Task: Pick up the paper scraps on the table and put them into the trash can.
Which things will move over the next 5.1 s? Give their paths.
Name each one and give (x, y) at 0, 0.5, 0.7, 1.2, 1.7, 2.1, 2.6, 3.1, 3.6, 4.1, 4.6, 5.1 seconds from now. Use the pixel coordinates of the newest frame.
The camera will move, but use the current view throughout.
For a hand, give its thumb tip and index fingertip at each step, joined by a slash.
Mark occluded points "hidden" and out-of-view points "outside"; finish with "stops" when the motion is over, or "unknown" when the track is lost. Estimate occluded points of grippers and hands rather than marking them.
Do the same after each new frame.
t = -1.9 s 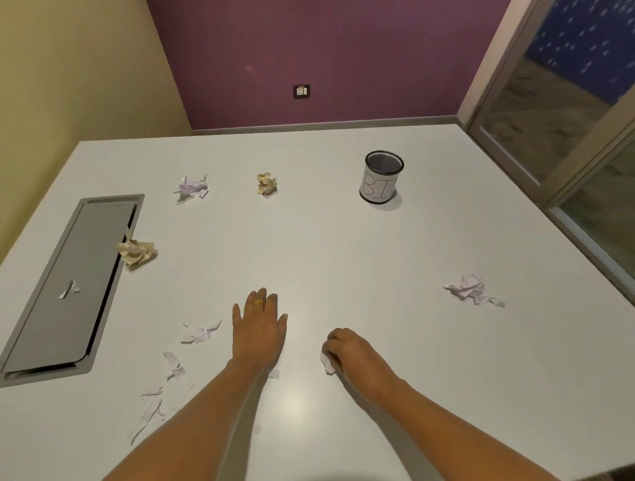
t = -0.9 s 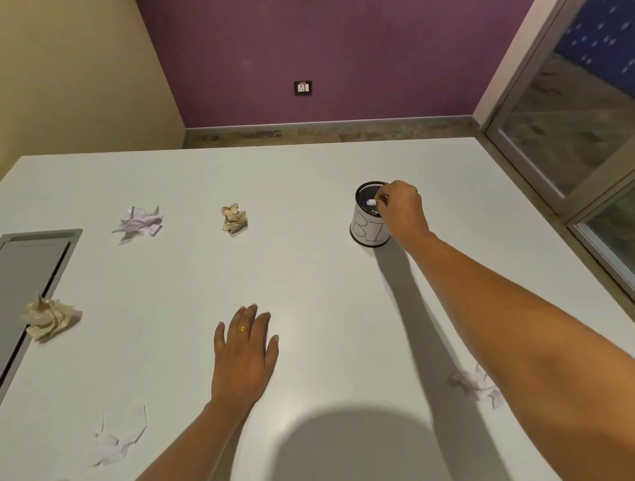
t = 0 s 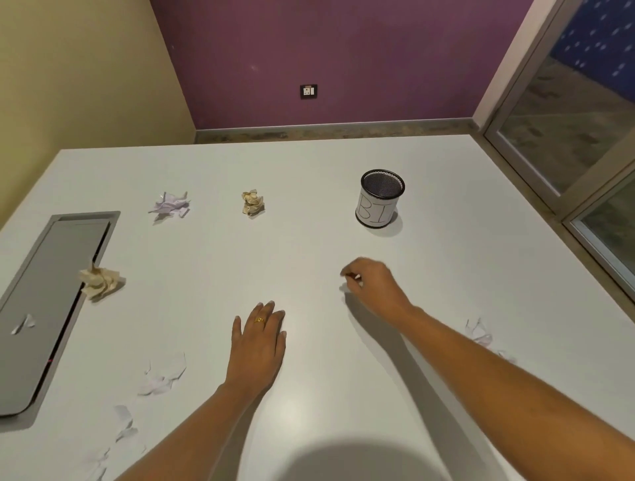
small white paper scraps: (228, 446) (228, 446) (228, 446) (183, 466) outside outside (287, 403) (358, 335) (388, 195) (383, 183) (390, 189) (394, 186)
left hand: (279, 331)/(279, 322) (179, 383)/(187, 374) (140, 429)/(146, 414) outside/(132, 447) outside/(122, 461) outside/(125, 458) (182, 445)/(192, 417) (268, 359)/(274, 346) (285, 308)/(281, 296) (284, 307)/(281, 296) (280, 328)/(278, 311) (276, 336)/(277, 315)
right hand: (352, 278)/(343, 276) (272, 419)/(267, 392) (232, 471)/(229, 420) outside/(188, 470) outside/(137, 477) outside/(208, 476) (289, 443)/(289, 449) (369, 337)/(358, 337) (391, 198)/(386, 194) (393, 169)/(386, 169) (403, 193)/(393, 186) (406, 190)/(397, 184)

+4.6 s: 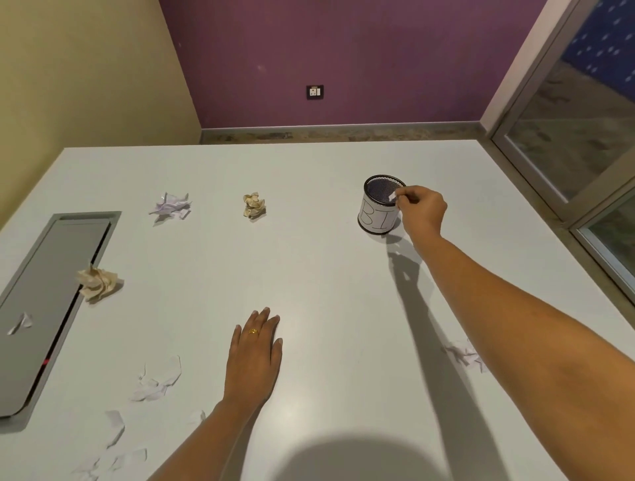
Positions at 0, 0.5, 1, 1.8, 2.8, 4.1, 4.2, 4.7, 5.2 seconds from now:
small white paper scraps: (393, 196) (397, 193) (393, 180) hidden hidden hidden hidden hidden hidden
flat white paper scraps: (131, 458) (131, 458) (131, 458) (131, 458) hidden (368, 218) (374, 209) (390, 181) hidden
left hand: (276, 337)/(276, 318) (273, 344)/(274, 322) (272, 342)/(275, 333) (250, 382)/(246, 355) (185, 456)/(188, 438) (355, 218)/(362, 213) (361, 208)/(371, 215) (376, 181)/(382, 190) (389, 187)/(394, 176)
right hand: (407, 201)/(396, 193) (410, 198)/(400, 191) (399, 180)/(393, 176) (341, 337)/(346, 313) (343, 369)/(348, 336) (376, 322)/(373, 308) (377, 322)/(373, 310) (375, 323)/(371, 307) (373, 329)/(371, 308)

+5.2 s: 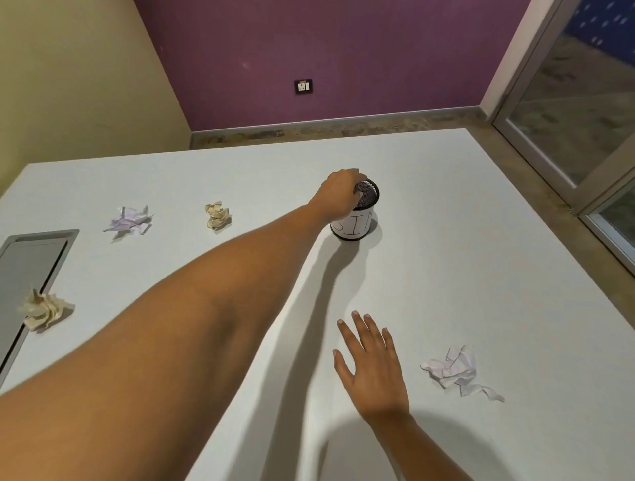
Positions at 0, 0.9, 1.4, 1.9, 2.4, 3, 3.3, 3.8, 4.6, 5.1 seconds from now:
long white paper strips: outside outside outside outside outside outside outside (275, 389) (347, 181) (353, 201)
left hand: (353, 190)/(361, 177) (200, 426)/(215, 392) outside outside outside outside outside (179, 448)/(180, 418) (206, 367)/(209, 349) (207, 366)/(210, 350)
right hand: (339, 349)/(341, 325) (266, 433)/(278, 384) outside outside outside outside outside (301, 389)/(291, 385) (363, 186)/(356, 181) (363, 188)/(357, 180)

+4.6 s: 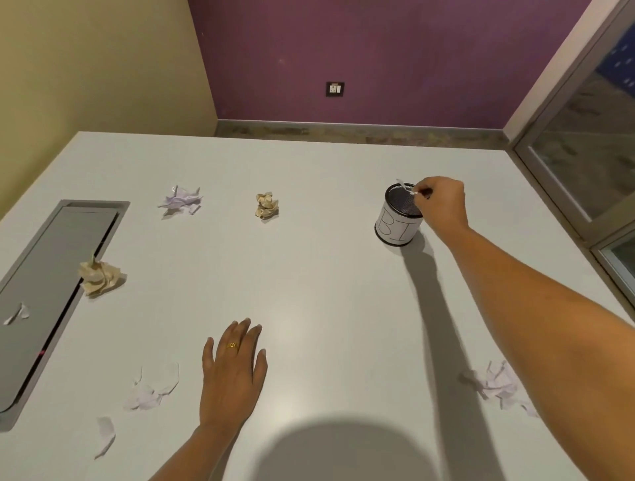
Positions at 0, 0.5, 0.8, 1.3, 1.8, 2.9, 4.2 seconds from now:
long white paper strips: (408, 188) (409, 208) (407, 211) hidden hidden hidden hidden
cluster of white paper scraps: (149, 396) (149, 396) (149, 396) (149, 396) (149, 396) (236, 372) (427, 197)
left hand: (258, 351)/(256, 335) (259, 351)/(257, 335) (259, 351)/(256, 335) (244, 375)/(241, 359) (211, 415)/(178, 398) (222, 387)/(226, 390) (406, 196)/(417, 193)
right hand: (423, 195)/(415, 190) (421, 197)/(415, 188) (422, 213)/(408, 207) (368, 334)/(367, 314) (361, 357)/(367, 327) (362, 361)/(367, 333) (374, 352)/(376, 326)

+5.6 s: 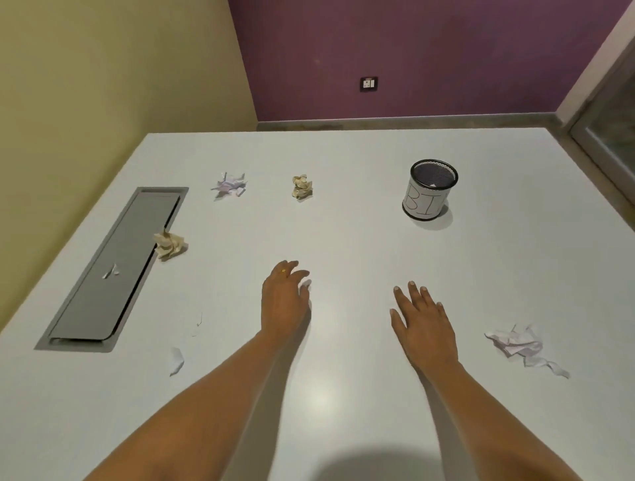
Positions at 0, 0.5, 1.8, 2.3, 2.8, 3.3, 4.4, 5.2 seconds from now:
folded white paper scrap: (177, 361) hidden hidden (253, 290) hidden hidden hidden hidden
left hand: (304, 280)/(306, 272) (212, 345)/(173, 326) (191, 332)/(205, 336) (239, 283)/(250, 282) (379, 197)/(388, 193) (431, 173)/(437, 174) (292, 282)/(295, 270) (134, 331)/(102, 322)
right hand: (395, 310)/(398, 293) (400, 323)/(399, 297) (402, 339)/(402, 308) (410, 328)/(406, 306) (416, 310)/(409, 297) (416, 310)/(409, 293) (418, 309)/(411, 297) (220, 306)/(213, 296)

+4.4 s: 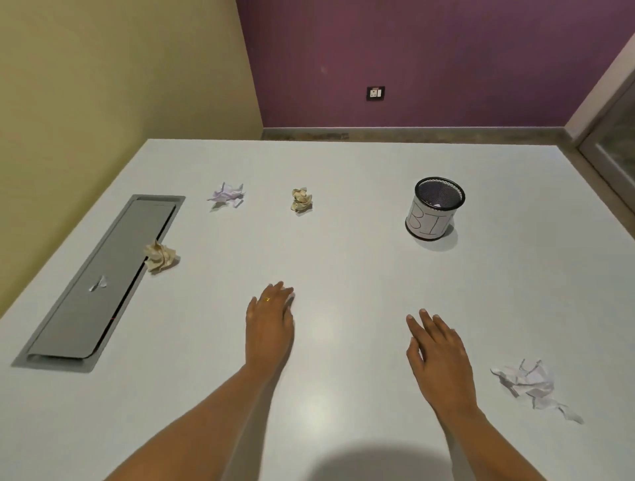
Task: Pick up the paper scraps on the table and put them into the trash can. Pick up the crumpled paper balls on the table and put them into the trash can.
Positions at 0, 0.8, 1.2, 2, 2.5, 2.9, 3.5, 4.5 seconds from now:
thin white paper scraps: (98, 284) (98, 284) (98, 284) hidden hidden hidden (433, 214) hidden
left hand: (285, 303)/(290, 290) (117, 350)/(83, 339) (118, 347)/(86, 338) (124, 346)/(91, 338) (122, 350)/(94, 341) (178, 338)/(156, 324) (345, 306)/(325, 283) (347, 305)/(326, 283)
right hand: (418, 339)/(412, 324) (208, 328)/(202, 316) (123, 305)/(110, 286) (122, 303)/(116, 304) (220, 305)/(213, 313) (336, 300)/(324, 299) (445, 220)/(431, 219) (449, 300)/(452, 287)

